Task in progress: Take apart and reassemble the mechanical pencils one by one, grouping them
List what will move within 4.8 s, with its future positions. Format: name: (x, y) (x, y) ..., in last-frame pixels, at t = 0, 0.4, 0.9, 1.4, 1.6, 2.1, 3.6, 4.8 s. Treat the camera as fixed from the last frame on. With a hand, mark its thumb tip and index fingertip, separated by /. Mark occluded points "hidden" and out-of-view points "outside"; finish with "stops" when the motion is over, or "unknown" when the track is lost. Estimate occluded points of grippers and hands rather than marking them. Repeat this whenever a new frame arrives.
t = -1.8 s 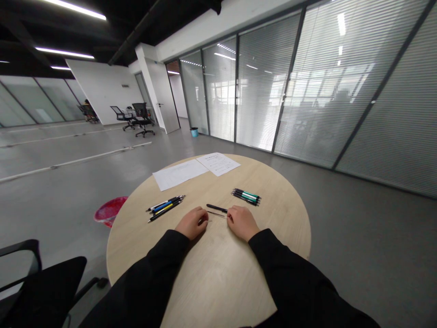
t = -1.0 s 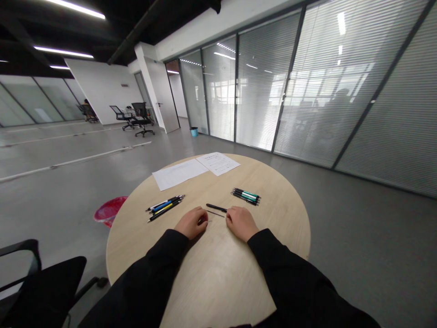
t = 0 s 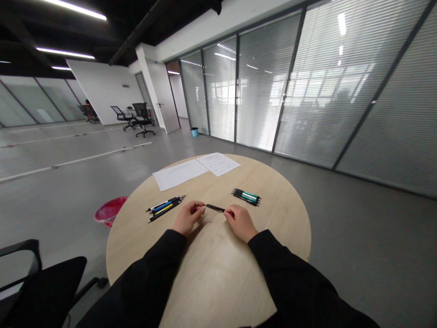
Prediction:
thin pencil inner tube: (214, 209) (212, 210) (201, 204) (198, 203) (196, 201) (189, 198) (197, 201) hidden
left hand: (207, 208)/(205, 207) (206, 206)/(203, 208) (199, 202)/(196, 205) (196, 201)/(193, 203) (190, 198)/(188, 200) (183, 195)/(181, 198) (195, 201)/(193, 202) (200, 204)/(197, 205)

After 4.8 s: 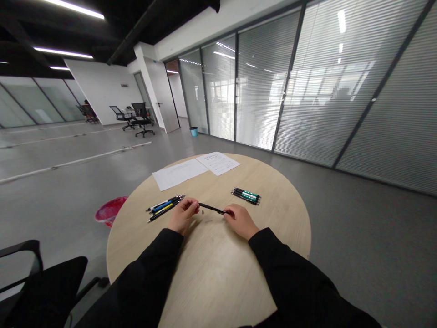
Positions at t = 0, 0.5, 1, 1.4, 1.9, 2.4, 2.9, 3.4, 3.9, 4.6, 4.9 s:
left hand: (200, 203)/(197, 205) (200, 203)/(197, 205) (201, 204)/(198, 205) (203, 205)/(199, 201) (209, 221)/(210, 224) (202, 210)/(203, 213) (197, 205)/(197, 206) (198, 205)/(198, 207) (200, 206)/(200, 209) (205, 209)/(202, 205) (202, 206)/(201, 210)

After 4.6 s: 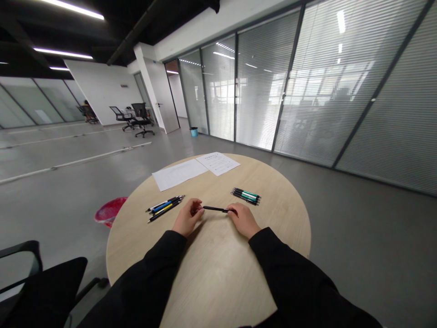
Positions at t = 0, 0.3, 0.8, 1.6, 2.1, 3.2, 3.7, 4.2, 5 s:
left hand: (205, 210)/(202, 205) (202, 206)/(201, 210) (205, 210)/(203, 210) (204, 214)/(202, 215) (201, 208)/(202, 210) (204, 206)/(203, 209) (205, 208)/(203, 209) (205, 208)/(201, 202) (203, 208)/(201, 212)

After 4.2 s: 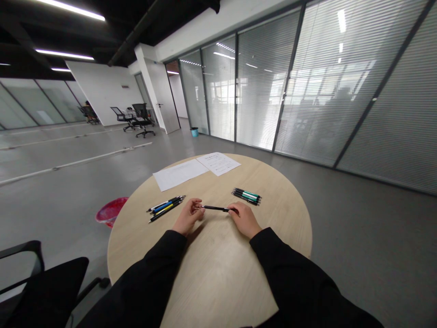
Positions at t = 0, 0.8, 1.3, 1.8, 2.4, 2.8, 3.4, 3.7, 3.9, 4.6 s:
left hand: (206, 208)/(202, 202) (204, 208)/(202, 212) (203, 204)/(199, 218) (203, 206)/(202, 212) (204, 208)/(203, 212) (202, 204)/(201, 218) (202, 204)/(202, 214) (204, 207)/(202, 214) (204, 206)/(202, 213) (205, 206)/(201, 218)

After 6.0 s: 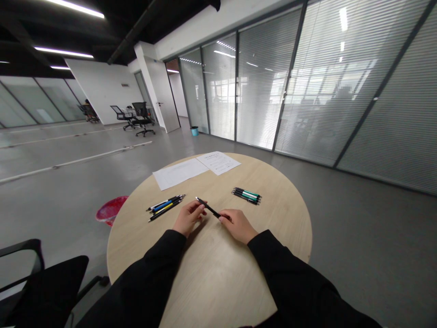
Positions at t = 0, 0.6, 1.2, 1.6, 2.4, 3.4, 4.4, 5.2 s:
small silver pencil tip cone: (197, 199) (197, 198) (201, 195) (205, 193) (208, 194) (208, 194) (206, 193) (195, 198)
right hand: (220, 218)/(215, 219) (220, 219)/(216, 216) (216, 226)/(208, 222) (216, 232)/(209, 230) (216, 231)/(212, 231) (216, 231)/(211, 230) (217, 230)/(211, 230) (223, 217)/(221, 216)

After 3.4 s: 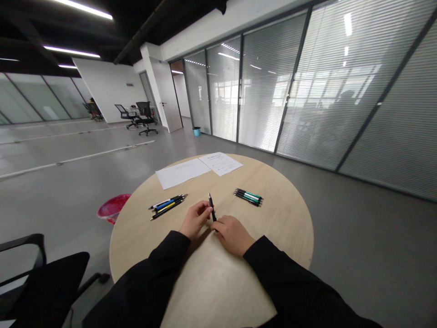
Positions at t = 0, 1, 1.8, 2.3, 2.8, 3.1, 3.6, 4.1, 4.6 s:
black mechanical pencil barrel: (213, 210) (212, 209) (212, 208) (241, 202) (245, 201) stops
small silver pencil tip cone: (210, 195) (208, 193) (197, 198) (229, 197) (234, 195) stops
right hand: (217, 231)/(212, 231) (218, 231)/(212, 231) (224, 218)/(222, 217) (252, 208)/(251, 209) (255, 210)/(254, 209) (257, 209)/(256, 207) stops

